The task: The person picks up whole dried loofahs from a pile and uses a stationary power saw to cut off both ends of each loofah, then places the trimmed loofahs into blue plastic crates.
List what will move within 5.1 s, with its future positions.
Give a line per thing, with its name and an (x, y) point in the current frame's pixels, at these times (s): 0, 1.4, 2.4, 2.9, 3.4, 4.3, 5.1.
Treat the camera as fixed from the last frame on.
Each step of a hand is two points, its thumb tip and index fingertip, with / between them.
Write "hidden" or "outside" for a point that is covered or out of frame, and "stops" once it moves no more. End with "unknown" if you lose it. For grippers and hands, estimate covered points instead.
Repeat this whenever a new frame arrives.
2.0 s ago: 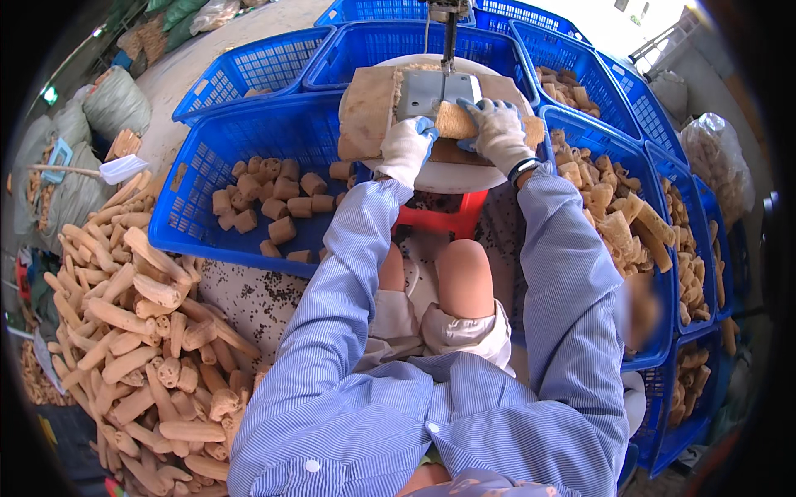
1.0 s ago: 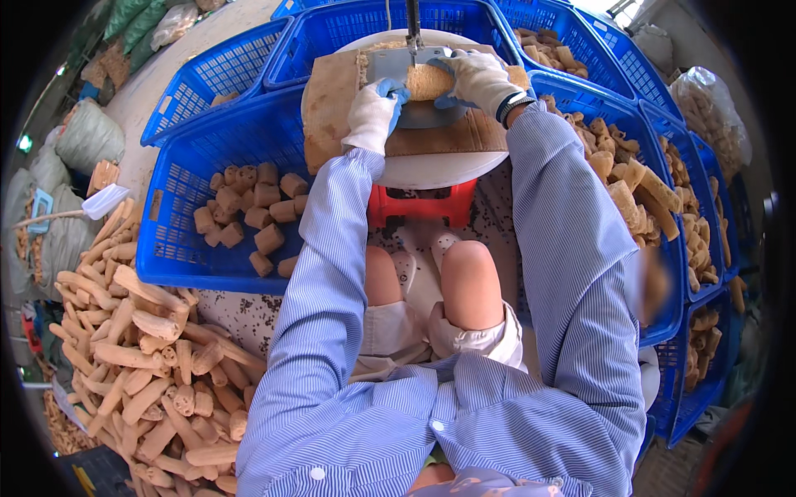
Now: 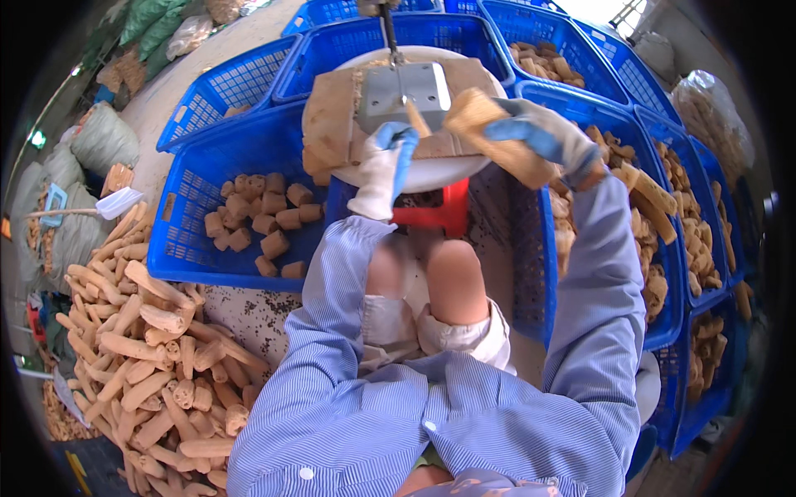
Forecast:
pale dried loofah: (500, 137) (367, 125) (364, 107) (362, 101) (361, 99) (334, 155) hidden
small loofah end piece: hidden hidden hidden hidden hidden (427, 117) (511, 154)
left hand: (416, 133)/(418, 131) (331, 128)/(317, 102) (336, 99)/(319, 85) (335, 91)/(319, 80) (333, 92)/(314, 81) (285, 172)/(299, 155) (255, 174)/(228, 166)
right hand: (485, 130)/(479, 113) (418, 128)/(421, 117) (412, 109)/(415, 104) (408, 100)/(411, 94) (410, 97)/(412, 91) (446, 120)/(439, 117) (522, 173)/(522, 168)

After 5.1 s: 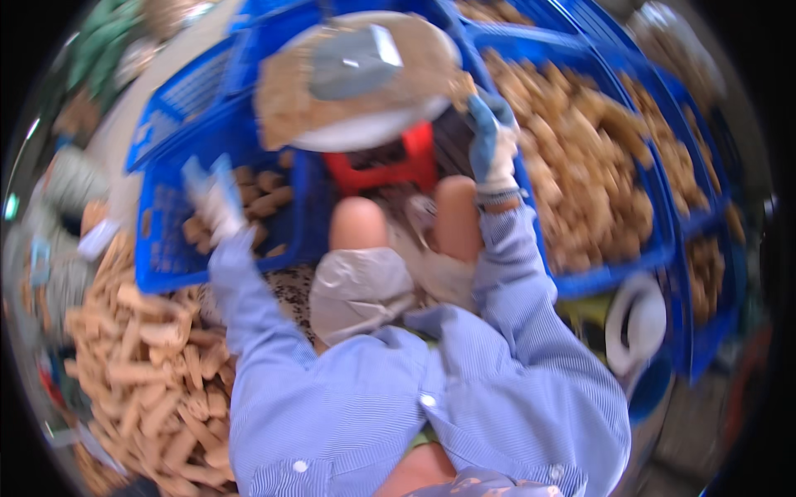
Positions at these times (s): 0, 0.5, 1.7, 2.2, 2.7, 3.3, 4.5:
flattened dried loofah: hidden hidden (312, 384) (269, 311) (345, 162) (388, 90) (384, 66)
left hand: (221, 162)/(194, 161) (293, 372)/(279, 374) (315, 377)/(307, 412) (265, 345)/(280, 336) (285, 163)/(320, 164) (357, 118)/(346, 105) (348, 86)/(347, 86)
right hand: (476, 105)/(475, 101) (596, 200)/(597, 191) (541, 149)/(537, 135) (481, 163)/(476, 143) (368, 182)/(334, 140) (396, 112)/(386, 74) (381, 86)/(370, 49)

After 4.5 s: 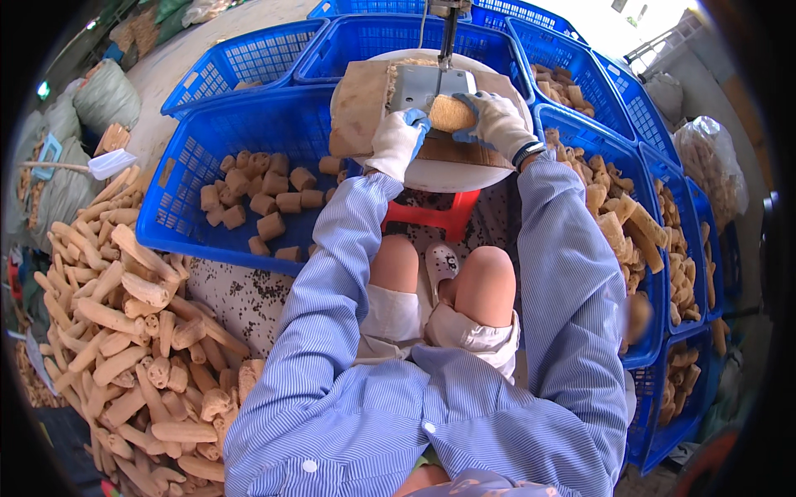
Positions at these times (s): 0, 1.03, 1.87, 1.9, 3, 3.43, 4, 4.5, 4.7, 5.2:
flattened dried loofah: (465, 117) (462, 98) (478, 125) (483, 135) (529, 195) (415, 147) (411, 157) (514, 192) (610, 113) hidden
left hand: (425, 122)/(423, 121) (425, 104)/(423, 100) (456, 136)/(440, 127) (462, 142)/(447, 134) (498, 198)/(494, 155) (371, 158)/(371, 126) (360, 148)/(379, 145) (389, 170)/(412, 175) (341, 221)/(359, 213) (306, 367)/(303, 371)
right hand: (457, 136)/(458, 95) (456, 111)/(463, 80) (468, 146)/(479, 115) (477, 155)/(487, 121) (557, 229)/(588, 207) (460, 165)/(497, 129) (489, 159)/(472, 142) (535, 219)/(558, 172) (605, 154)/(627, 136) (543, 156)/(536, 138)

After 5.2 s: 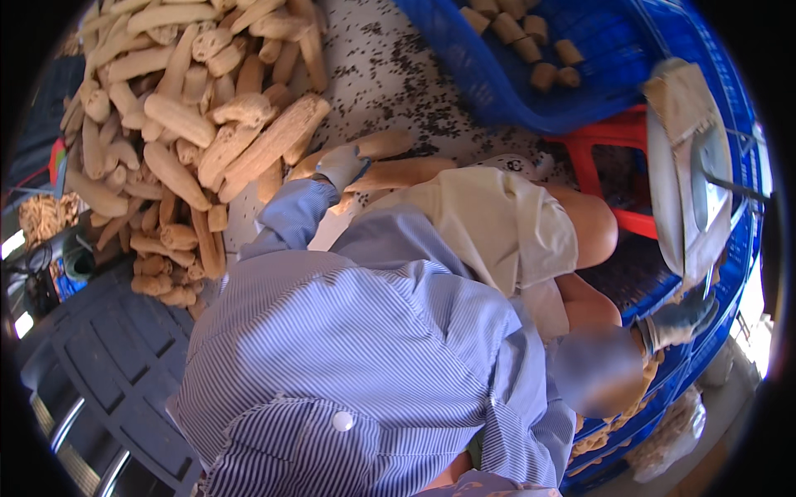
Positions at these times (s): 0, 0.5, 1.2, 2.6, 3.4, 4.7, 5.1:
long curved dried loofah: (371, 147) (362, 153) (342, 29) (693, 250) (706, 238) (702, 340) (644, 433)
left hand: (371, 156)/(360, 156) (366, 162)/(353, 134) (356, 62)/(351, 40) (684, 176)/(697, 162) (706, 182)/(716, 163) (713, 211)/(715, 188) (663, 390)/(668, 366)
right hand: (693, 303)/(704, 292) (696, 311)/(698, 297) (699, 278)/(713, 273) (676, 233)/(721, 251) (690, 209)/(726, 210) (719, 322)/(723, 301) (635, 410)/(675, 404)

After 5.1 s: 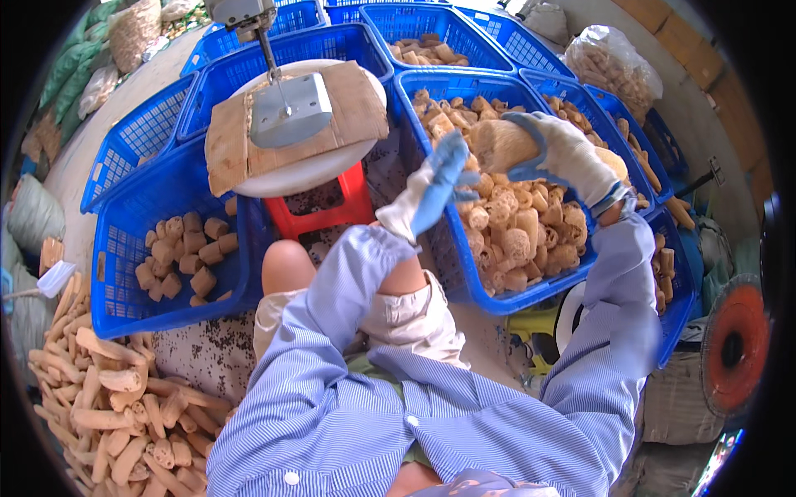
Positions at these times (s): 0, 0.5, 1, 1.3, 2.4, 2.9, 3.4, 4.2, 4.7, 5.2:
long curved dried loofah: (541, 149) (383, 129) (316, 106) (313, 106) (311, 92) (355, 106) (319, 134) (310, 109) (311, 101) (305, 92)
left hand: (463, 152)/(459, 139) (322, 155)/(311, 127) (267, 133)/(257, 112) (265, 132)/(254, 110) (249, 91)/(248, 102) (205, 136)/(195, 133) (263, 152)/(262, 132) (264, 130)/(253, 114) (262, 121)/(255, 107) (258, 102)/(253, 96)
right hand: (507, 176)/(501, 112) (392, 155)/(374, 101) (324, 128)/(310, 89) (321, 126)/(307, 89) (302, 102)/(313, 83) (334, 133)/(313, 93) (339, 157)/(321, 110) (320, 127)/(304, 96) (317, 125)/(305, 90) (305, 114)/(307, 83)

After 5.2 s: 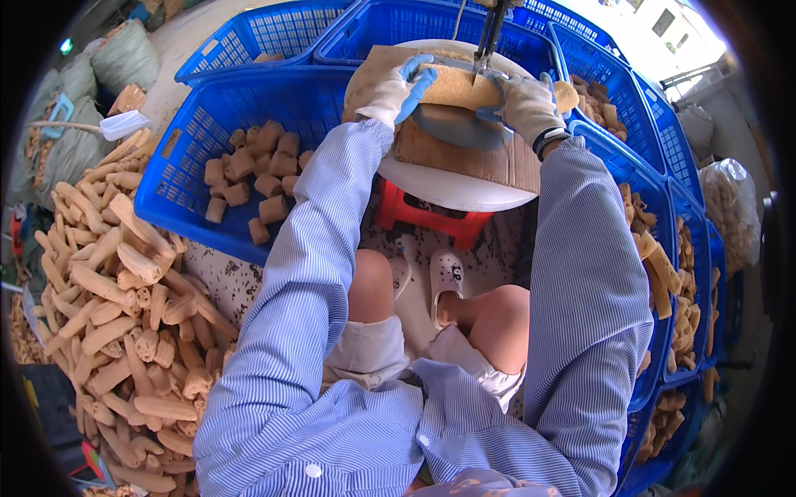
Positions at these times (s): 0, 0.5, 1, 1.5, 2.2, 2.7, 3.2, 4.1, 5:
long curved dried loofah: (491, 92) (528, 122) (447, 137) (424, 145) (513, 159) (570, 39) hidden hidden hidden
short dried loofah: hidden hidden hidden hidden hidden hidden (262, 347) (271, 348) (406, 180)
left hand: (437, 72)/(431, 61) (353, 58)/(296, 55) (416, 137)/(390, 96) (362, 110)/(364, 120) (464, 178)/(442, 103) (412, 133)/(368, 88) (259, 335)/(245, 330) (289, 337)/(289, 332) (369, 182)/(359, 165)
right hand: (480, 114)/(495, 81) (496, 140)/(507, 94) (485, 160)/(519, 120) (495, 145)/(497, 127) (567, 190)/(567, 163) (595, 92)/(632, 87) (602, 198)/(603, 181) (612, 195)/(610, 185) (408, 221)/(412, 160)

